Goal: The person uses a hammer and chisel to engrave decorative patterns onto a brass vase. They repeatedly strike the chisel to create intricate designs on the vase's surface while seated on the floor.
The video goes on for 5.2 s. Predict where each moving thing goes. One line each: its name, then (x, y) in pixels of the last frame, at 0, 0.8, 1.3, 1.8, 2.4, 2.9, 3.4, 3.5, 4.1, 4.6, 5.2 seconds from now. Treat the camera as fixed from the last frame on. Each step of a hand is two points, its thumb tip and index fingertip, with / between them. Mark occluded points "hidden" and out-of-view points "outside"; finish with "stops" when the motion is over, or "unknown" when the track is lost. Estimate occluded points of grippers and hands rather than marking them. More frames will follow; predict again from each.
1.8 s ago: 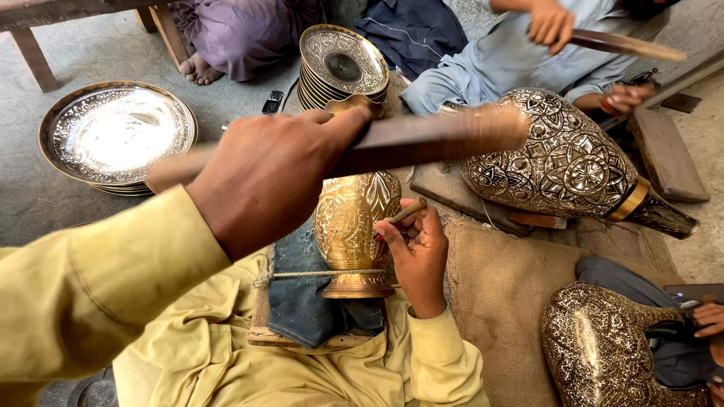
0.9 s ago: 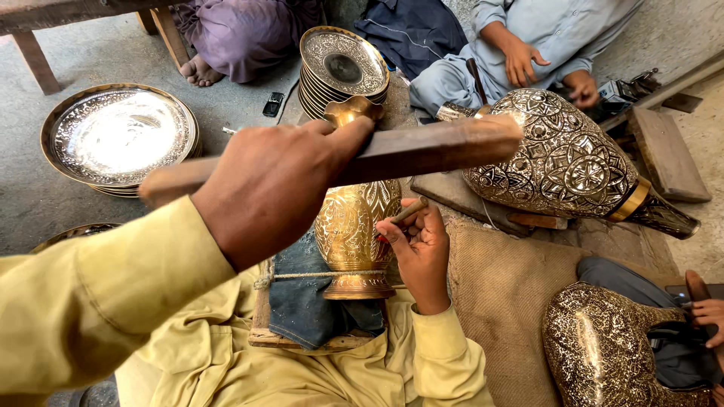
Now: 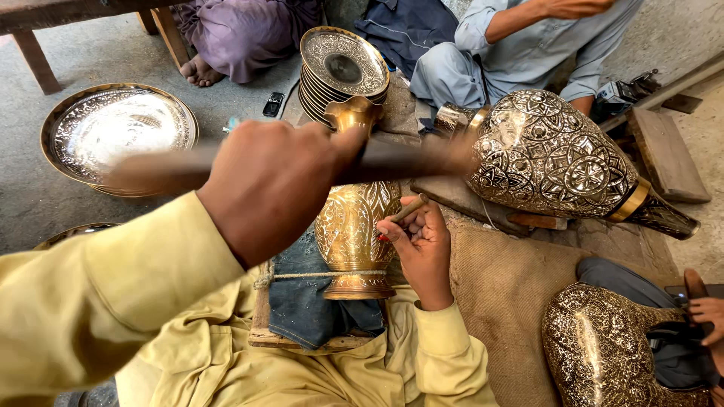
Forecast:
wooden hammer stick: (292, 165) (340, 164) (228, 156) (293, 145) (301, 147) (336, 148) (310, 164) (321, 163) (288, 160) (337, 147) (313, 154)
left hand: (325, 162)/(335, 147) (337, 168)/(365, 133) (305, 155)/(292, 155) (329, 145)/(338, 131) (328, 154)/(349, 130) (332, 153)/(351, 128) (330, 163)/(340, 144) (335, 164)/(355, 136) (338, 164)/(341, 149) (331, 147)/(362, 111) (332, 157)/(345, 139)

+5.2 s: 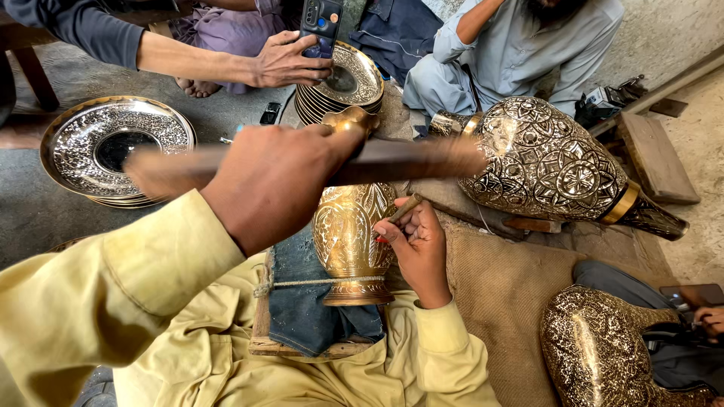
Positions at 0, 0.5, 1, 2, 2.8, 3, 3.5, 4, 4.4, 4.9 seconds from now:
wooden hammer stick: (305, 165) (313, 164) (272, 170) (283, 160) (324, 155) (304, 165) (258, 168) (269, 161) (260, 157) (301, 162)
left hand: (324, 168)/(336, 151) (325, 162)/(344, 137) (330, 172)/(336, 157) (315, 160)/(319, 152) (313, 161)/(350, 116) (312, 164)/(326, 148) (318, 165)/(316, 160) (321, 166)/(326, 156) (317, 161)/(327, 151) (322, 157)/(332, 144)

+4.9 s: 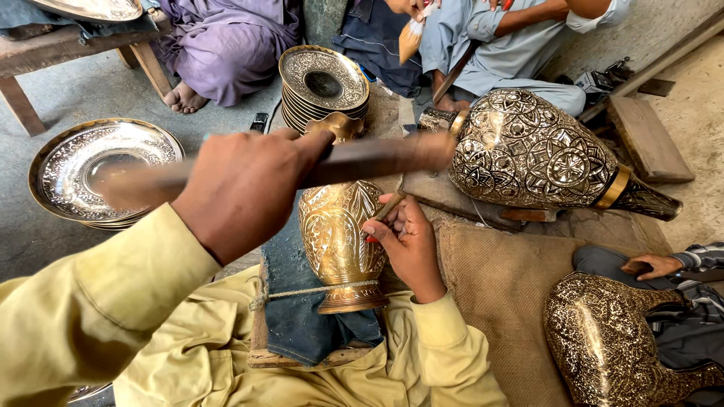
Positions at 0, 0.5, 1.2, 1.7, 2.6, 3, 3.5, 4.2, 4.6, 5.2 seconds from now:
wooden hammer stick: (277, 170) (283, 174) (292, 199) (292, 233) (226, 207) (222, 187) (255, 171) (227, 193) (251, 183) (197, 198)
small metal chisel: (386, 209) (386, 208) (422, 186) (401, 182) (368, 221) (370, 207) stops
left hand: (298, 163)/(307, 149) (299, 171)/(309, 154) (263, 229)/(279, 193) (313, 226)/(308, 208) (238, 208)/(280, 160) (247, 187)/(283, 133) (250, 183)/(272, 115) (252, 190)/(283, 142) (252, 189)/(282, 134) (253, 192)/(276, 159)
right hand: (369, 223)/(380, 201) (369, 222)/(379, 199) (410, 184)/(418, 180) (389, 183)/(386, 174) (352, 223)/(361, 210) (349, 223)/(363, 209) (353, 223)/(365, 198) (351, 223)/(364, 199) (351, 222)/(362, 201) (349, 222)/(360, 207)

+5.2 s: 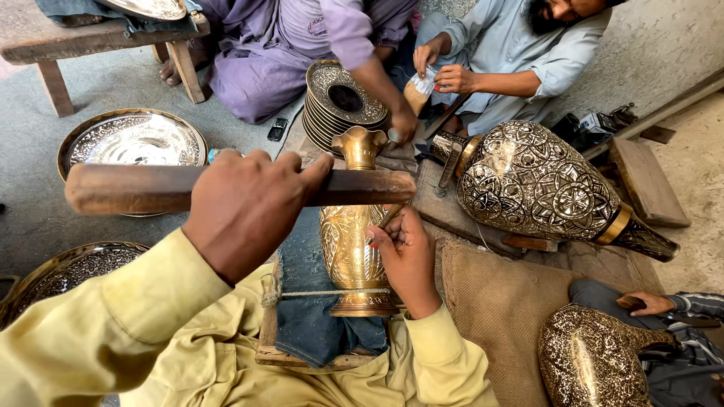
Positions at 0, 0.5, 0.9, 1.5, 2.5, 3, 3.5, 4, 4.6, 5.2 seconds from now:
wooden hammer stick: (241, 188) (273, 194) (250, 207) (280, 175) (264, 191) (328, 167) (276, 195) (290, 197) (281, 277) (228, 271)
small metal chisel: (388, 217) (391, 216) (392, 215) (385, 213) (387, 210) (389, 210) (387, 210) (389, 213) (400, 247) (393, 274)
left hand: (292, 189)/(316, 160) (293, 194)/(336, 151) (279, 206)/(311, 164) (279, 183)/(304, 143) (283, 188)/(317, 158) (317, 181)/(335, 140) (315, 184)/(321, 174) (298, 198)/(332, 156) (317, 303)/(310, 266) (264, 273)/(321, 220)
right hand: (370, 228)/(382, 215) (371, 227)/(383, 209) (372, 227)/(383, 205) (369, 228)/(380, 203) (369, 223)/(381, 203) (371, 223)/(382, 200) (372, 221)/(382, 200) (374, 220)/(384, 200) (384, 257)/(394, 232) (386, 270)/(392, 251)

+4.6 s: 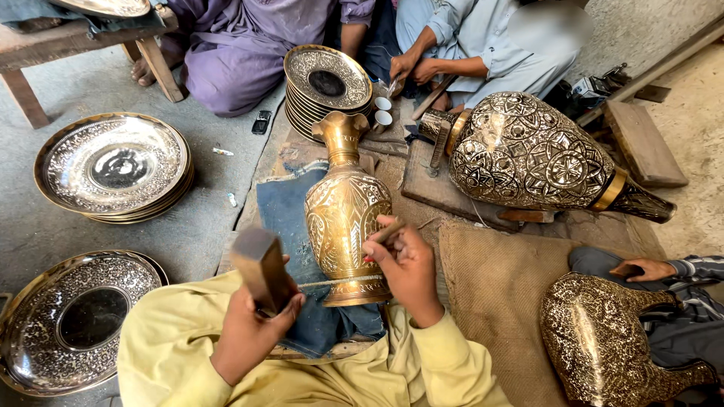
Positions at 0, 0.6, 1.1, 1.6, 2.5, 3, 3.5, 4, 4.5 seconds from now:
wooden hammer stick: (265, 274) (200, 273) (220, 269) (220, 259) (252, 243) (279, 241) (246, 248) (224, 254) (215, 255)
small metal chisel: (385, 234) (380, 261) (379, 258) (378, 250) (379, 252) (378, 246) (375, 246) (375, 246) (377, 240)
left hand: (304, 297)/(294, 261) (240, 271)/(293, 213) (251, 268)/(293, 210) (245, 260)/(283, 205) (258, 250)/(307, 191) (275, 255)/(300, 189) (254, 256)/(290, 199) (257, 257)/(291, 203) (246, 255)/(278, 201)
right hand: (369, 245)/(378, 219) (372, 258)/(376, 238) (369, 256)/(374, 238) (370, 250)/(378, 231) (363, 248)/(373, 239) (364, 249)/(375, 241) (364, 251)/(374, 239) (363, 250)/(369, 240) (365, 249)/(373, 228)

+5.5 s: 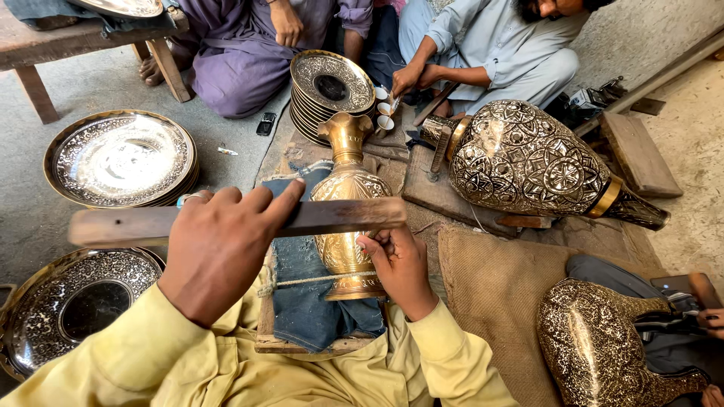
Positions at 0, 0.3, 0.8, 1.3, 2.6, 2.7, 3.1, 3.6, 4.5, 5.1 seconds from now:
wooden hammer stick: (238, 220) (271, 215) (297, 196) (290, 205) (239, 234) (286, 224) (282, 252) (294, 170) (285, 200) (265, 217)
small metal chisel: (374, 235) (376, 227) (376, 227) (374, 228) (373, 235) (373, 233) (382, 221) (375, 219) stops
left hand: (262, 221)/(294, 179) (268, 223)/(294, 171) (272, 226)/(287, 166) (270, 230)/(283, 169) (257, 236)/(290, 190) (277, 242)/(292, 182) (312, 294)/(306, 256) (277, 208)/(282, 141) (275, 219)/(299, 154) (262, 230)/(296, 167)
right hand: (361, 238)/(372, 230) (363, 239)/(372, 221) (364, 241)/(372, 221) (363, 242)/(372, 220) (362, 242)/(370, 224) (362, 243)/(370, 221) (367, 234)/(378, 208) (361, 232)/(371, 206) (362, 235)/(371, 214) (362, 235)/(372, 217)

